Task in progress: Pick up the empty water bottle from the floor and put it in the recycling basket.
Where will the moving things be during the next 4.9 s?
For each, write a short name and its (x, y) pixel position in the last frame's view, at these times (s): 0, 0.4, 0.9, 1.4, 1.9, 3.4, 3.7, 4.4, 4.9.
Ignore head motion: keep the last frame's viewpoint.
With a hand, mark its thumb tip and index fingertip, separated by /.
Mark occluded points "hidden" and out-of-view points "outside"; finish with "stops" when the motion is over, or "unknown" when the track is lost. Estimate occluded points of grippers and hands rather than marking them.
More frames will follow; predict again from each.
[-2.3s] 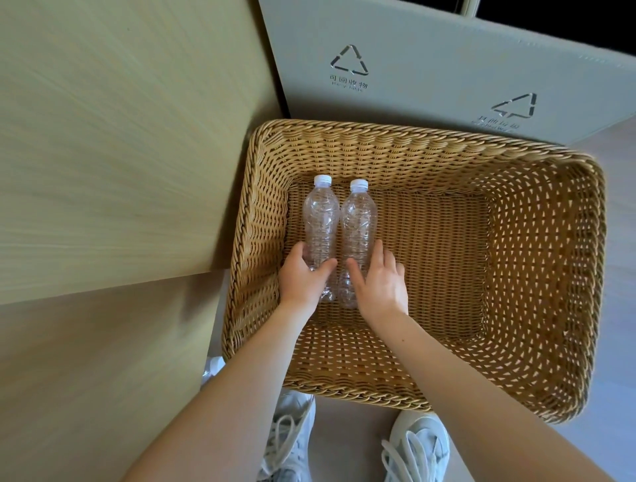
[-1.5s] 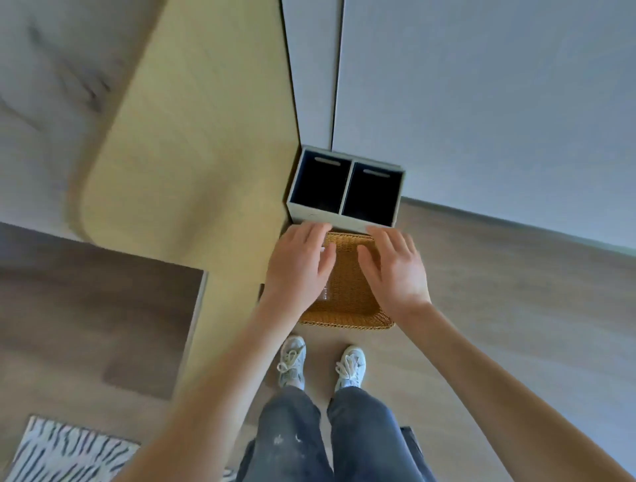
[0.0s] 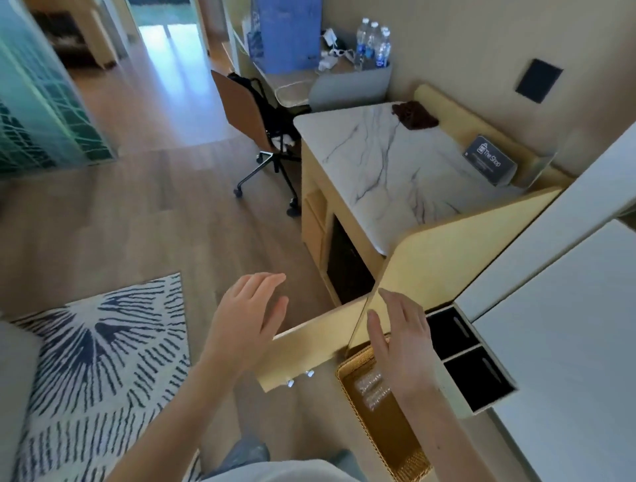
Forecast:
left hand: (281, 297)/(282, 282) (103, 358)/(117, 340) outside (67, 233)/(81, 232) (156, 172)/(166, 167) (228, 250)/(246, 252) (261, 298)/(275, 302) (283, 354)/(294, 349) (274, 344)/(272, 342)
right hand: (372, 312)/(378, 292) (225, 344)/(239, 322) (102, 354)/(129, 334) (177, 252)/(194, 244) (216, 197)/(232, 193) (200, 281)/(209, 294) (244, 315)/(250, 325) (271, 361)/(270, 379) (265, 350)/(258, 358)

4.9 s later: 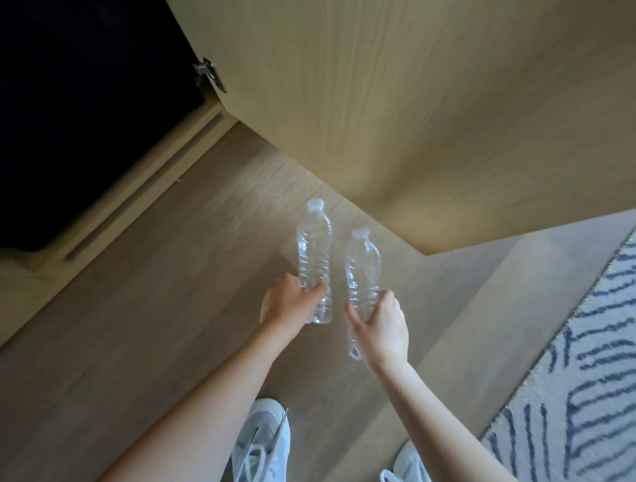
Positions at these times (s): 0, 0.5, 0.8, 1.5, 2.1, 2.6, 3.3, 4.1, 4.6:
clear empty plastic bottle with white cap: (362, 290) (535, 351) hidden hidden hidden hidden hidden hidden hidden

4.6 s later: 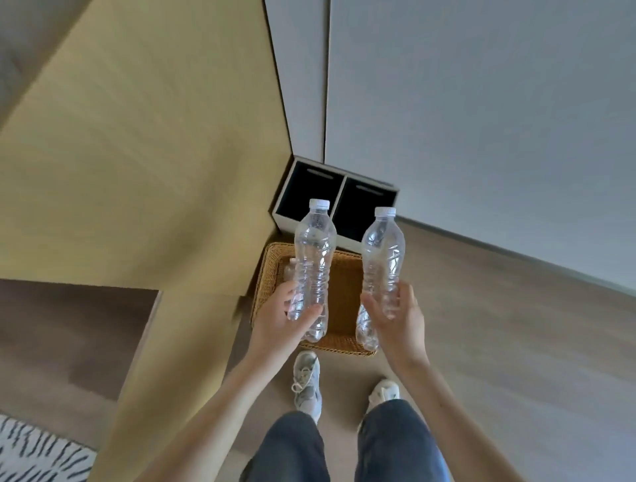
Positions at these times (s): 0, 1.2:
clear empty plastic bottle with white cap: (313, 270) (330, 288)
clear empty plastic bottle with white cap: (379, 278) (347, 294)
left hand: (322, 304)/(303, 279) (332, 302)/(317, 292)
right hand: (362, 293)/(381, 282) (341, 300)/(351, 296)

